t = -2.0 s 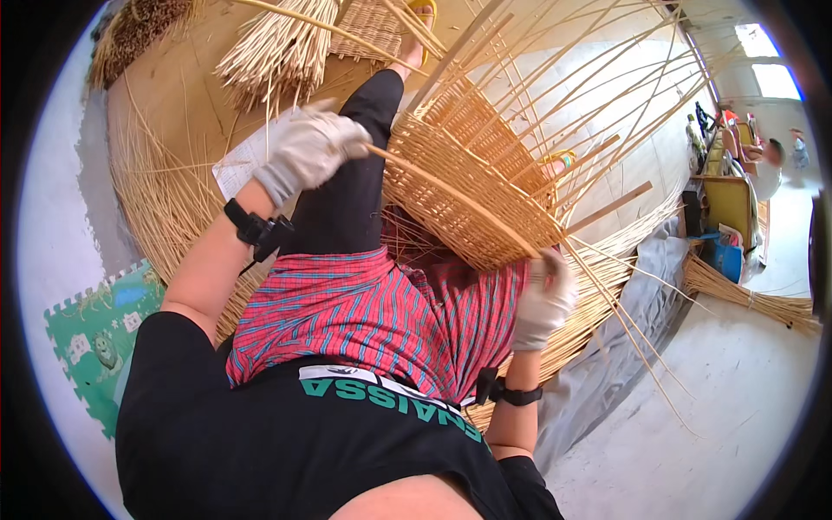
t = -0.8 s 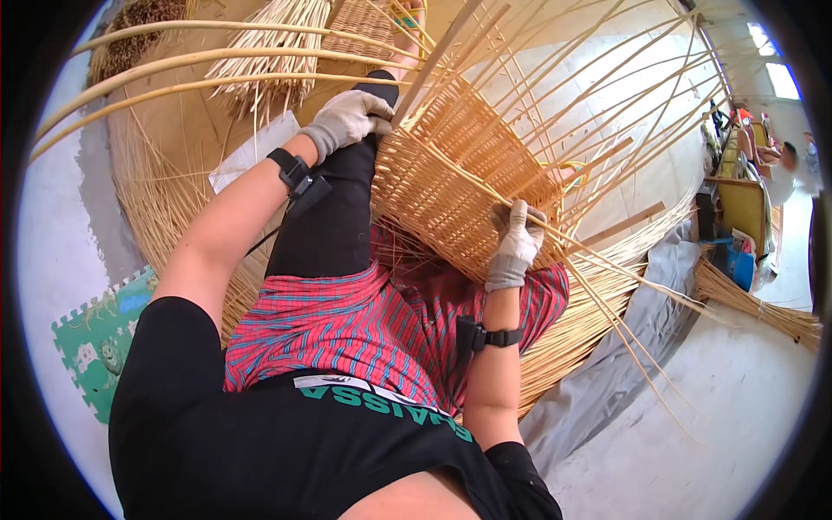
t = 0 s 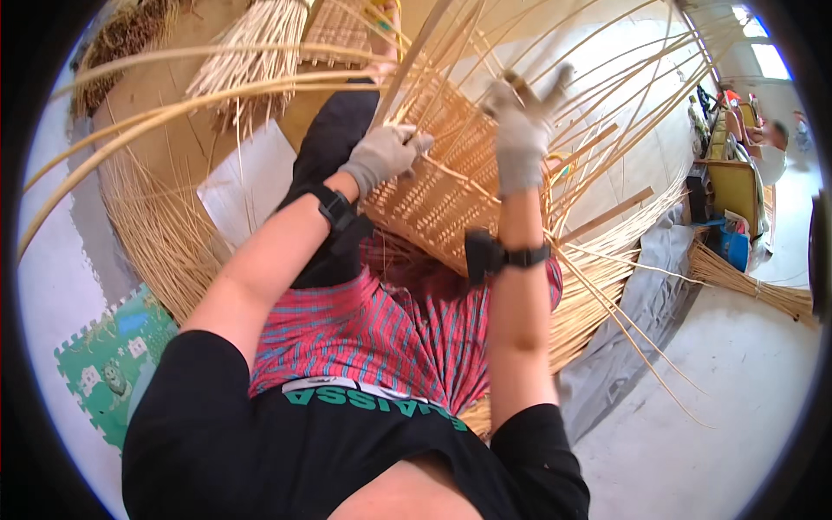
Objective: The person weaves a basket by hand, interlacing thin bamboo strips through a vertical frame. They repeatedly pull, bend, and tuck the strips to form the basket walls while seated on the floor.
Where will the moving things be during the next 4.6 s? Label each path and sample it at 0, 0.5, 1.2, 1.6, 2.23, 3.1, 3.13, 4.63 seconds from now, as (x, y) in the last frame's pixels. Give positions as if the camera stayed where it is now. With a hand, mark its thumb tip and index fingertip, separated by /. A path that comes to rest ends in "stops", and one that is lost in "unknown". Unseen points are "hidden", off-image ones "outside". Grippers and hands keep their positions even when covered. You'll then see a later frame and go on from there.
woven wicker basket with upright stakes: (450, 172) (475, 180) (466, 178) (479, 189) (479, 187) (440, 164) (438, 164) (504, 245)
long thin bamboo strip: (533, 104) (569, 273) (578, 89) (594, 276) (609, 153) hidden hidden hidden
long thin bamboo strip: hidden hidden hidden hidden hidden (517, 358) (517, 359) (359, 404)
left hand: (431, 141)/(419, 148) (457, 155)/(423, 159) (486, 175)/(467, 181) (505, 183)/(477, 184) (535, 205)/(516, 210) (365, 68)/(364, 70) (363, 68)/(363, 70) (310, 150)/(308, 116)
right hand: (503, 82)/(547, 69) (497, 213)/(502, 211) (549, 100)/(589, 75) (567, 244)/(567, 241) (607, 172)/(628, 154) (473, 378)/(472, 376) (477, 377)/(477, 375) (291, 353)/(295, 313)

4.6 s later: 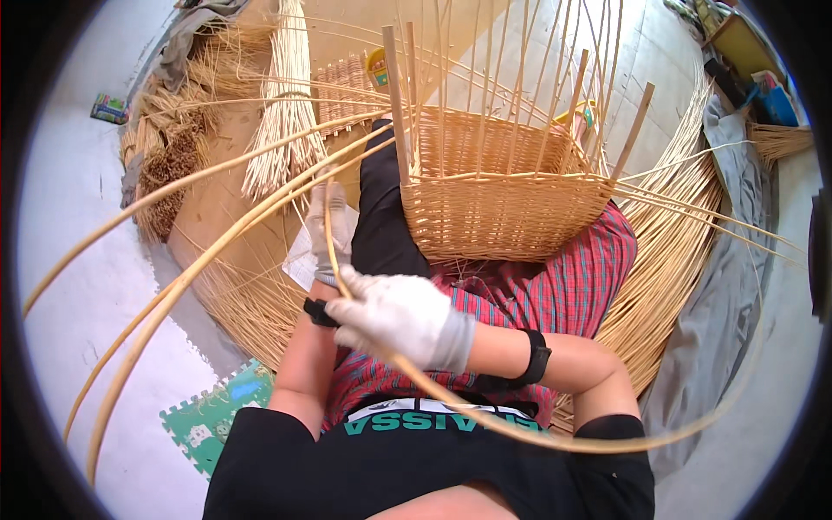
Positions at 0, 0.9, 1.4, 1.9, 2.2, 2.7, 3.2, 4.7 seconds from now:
woven wicker basket with upright stakes: (501, 185) (493, 176) (495, 170) (487, 171) (479, 163) (463, 168) (453, 177) (483, 168)
long thin bamboo strip: (435, 390) (425, 375) (511, 343) (571, 185) (574, 175) (506, 125) (514, 90) (529, 36)
left hand: (338, 192)/(327, 170) (397, 184)/(410, 154) (383, 124)/(401, 160) (379, 113)/(408, 148) (378, 113)/(404, 133) (421, 163)/(413, 149) (420, 157)/(411, 150) (483, 149)/(472, 166)
right hand: (345, 334)/(344, 302) (386, 300)/(389, 286) (446, 258)/(457, 270) (502, 175)/(511, 179) (487, 160)/(494, 165) (478, 133)/(480, 114) (496, 89)/(501, 74) (508, 79)/(508, 61)

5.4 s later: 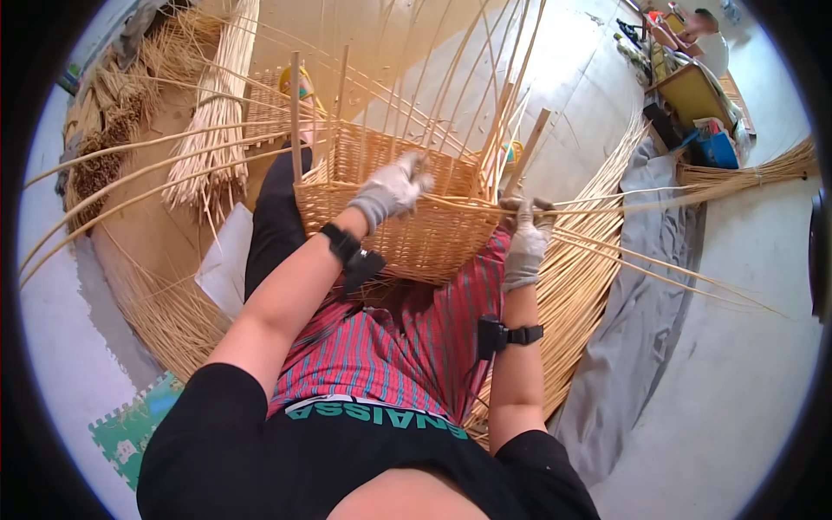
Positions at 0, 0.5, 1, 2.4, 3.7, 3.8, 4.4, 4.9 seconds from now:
woven wicker basket with upright stakes: (400, 201) (394, 204) (390, 207) (386, 204) (387, 199) (385, 195) (489, 269) (528, 225)
long thin bamboo strip: (559, 211) (525, 176) (585, 240) (558, 242) hidden hidden hidden hidden
left hand: (421, 174)/(416, 170) (435, 189)/(427, 199) (482, 203)/(478, 205) (463, 226)/(477, 194) (464, 188)/(475, 148) (453, 181)/(468, 136) (501, 445)/(567, 447) (512, 404)/(544, 340)
right hand: (526, 209)/(530, 208) (502, 168)/(510, 161) (556, 219)/(561, 213) (441, 223)/(452, 204) (493, 220)/(509, 206) (497, 246)/(508, 233) (610, 316)/(596, 289) (593, 324)/(596, 306)

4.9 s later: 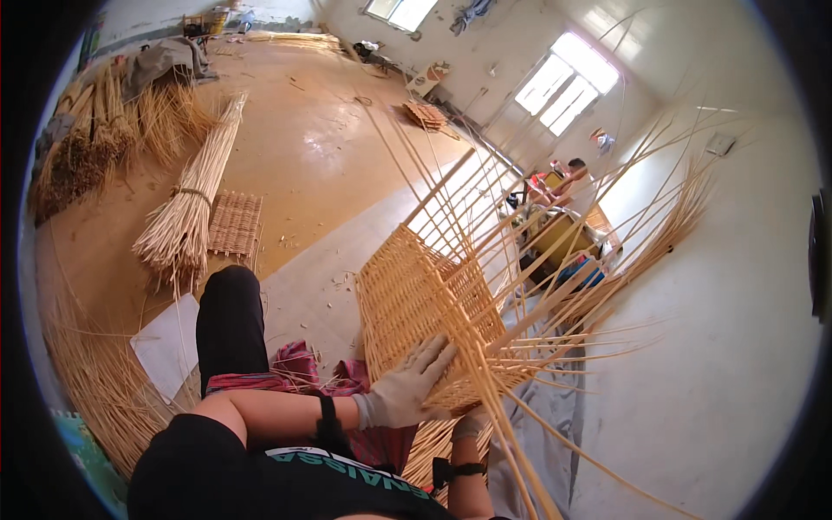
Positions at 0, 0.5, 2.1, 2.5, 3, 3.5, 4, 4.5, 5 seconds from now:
woven wicker basket with upright stakes: (429, 318) (392, 270) (325, 302) (329, 302) (331, 295) (339, 299) (332, 297) stops
left hand: (445, 406)/(454, 344) (369, 243)/(365, 210) (324, 271)/(317, 270) (317, 286)/(309, 282) (326, 287)/(318, 283) (332, 272)/(327, 281) (336, 274)/(314, 280) (366, 288)/(362, 293) (374, 295)/(369, 298)
right hand: (491, 397)/(490, 389) (447, 305)/(443, 309) (367, 243)/(359, 251) (337, 188)/(345, 177) (336, 300)/(336, 304) (366, 204)/(373, 186) (380, 284)/(377, 280) (402, 248)/(409, 217) (413, 326)/(417, 332)

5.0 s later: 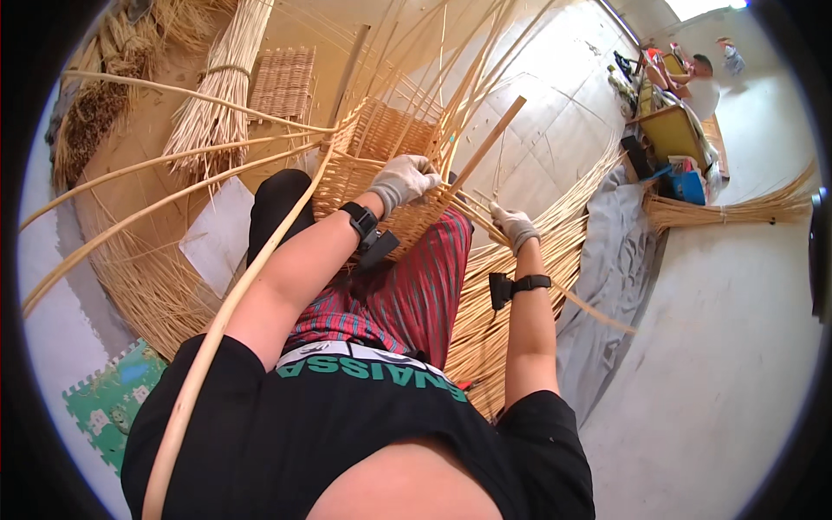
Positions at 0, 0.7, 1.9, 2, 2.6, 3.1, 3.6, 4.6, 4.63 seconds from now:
left hand: (439, 179)/(434, 182) (279, 207)/(284, 191) (353, 172)/(342, 134) (353, 172)/(338, 135) (352, 154)/(336, 130) (349, 156)/(339, 131) (327, 163)/(321, 156) (431, 151)/(406, 149) (428, 152)/(402, 148)
right hand: (487, 210)/(491, 215) (246, 284)/(233, 249) (436, 174)/(437, 169) (435, 174)/(434, 168) (380, 65)/(399, 23) (357, 125)/(404, 98) (478, 186)/(485, 181) (499, 183)/(495, 181) (494, 186)/(490, 184)

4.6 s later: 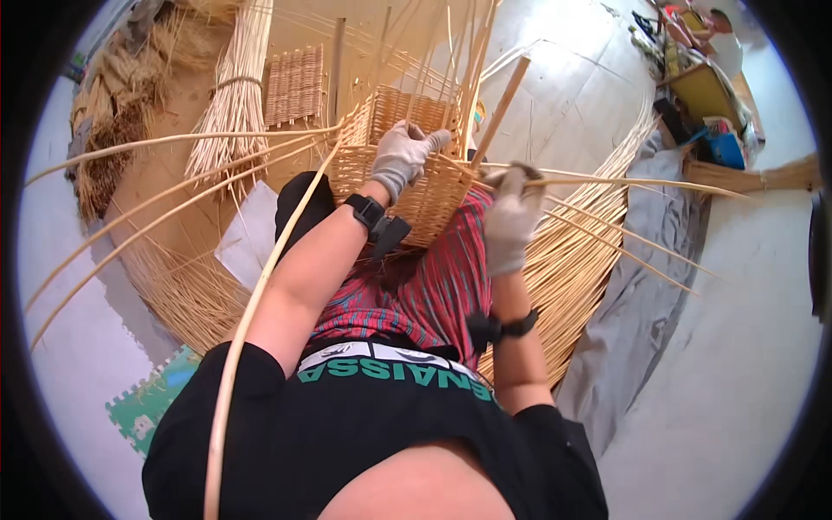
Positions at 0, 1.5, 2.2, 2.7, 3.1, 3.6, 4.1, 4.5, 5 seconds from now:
left hand: (453, 132)/(427, 130) (384, 138)/(382, 132) (413, 122)/(397, 129) (456, 138)/(449, 140) (457, 149)/(450, 142) (465, 184)/(489, 139) (455, 147)/(452, 124) (488, 92)/(479, 72) (328, 136)/(323, 140)
right hand: (526, 165)/(523, 162) (485, 145)/(495, 140) (519, 161)/(526, 157) (536, 151)/(553, 141) (579, 108)/(587, 95) (580, 164)/(574, 161) (457, 145)/(460, 127) (465, 150)/(483, 154) (473, 132)/(502, 136)

